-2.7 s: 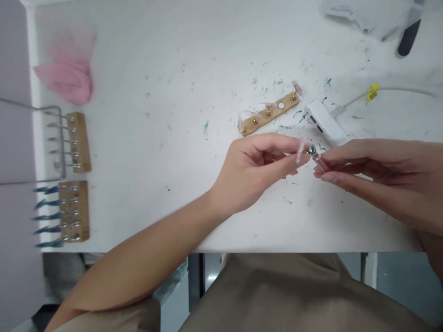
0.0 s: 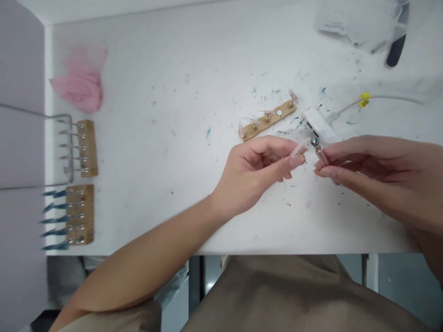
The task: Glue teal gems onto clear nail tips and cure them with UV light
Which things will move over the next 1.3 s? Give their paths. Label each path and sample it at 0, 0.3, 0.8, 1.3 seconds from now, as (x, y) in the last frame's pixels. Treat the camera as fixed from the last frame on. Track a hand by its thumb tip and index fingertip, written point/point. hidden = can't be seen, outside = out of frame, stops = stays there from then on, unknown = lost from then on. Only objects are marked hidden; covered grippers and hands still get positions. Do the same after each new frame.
small metal tool with shiny teal ball tip: (318, 148) (315, 151) (307, 162) (314, 154)
right hand: (321, 173)/(309, 163) (319, 174)/(307, 164) (316, 181)/(303, 173) (320, 180)/(307, 169)

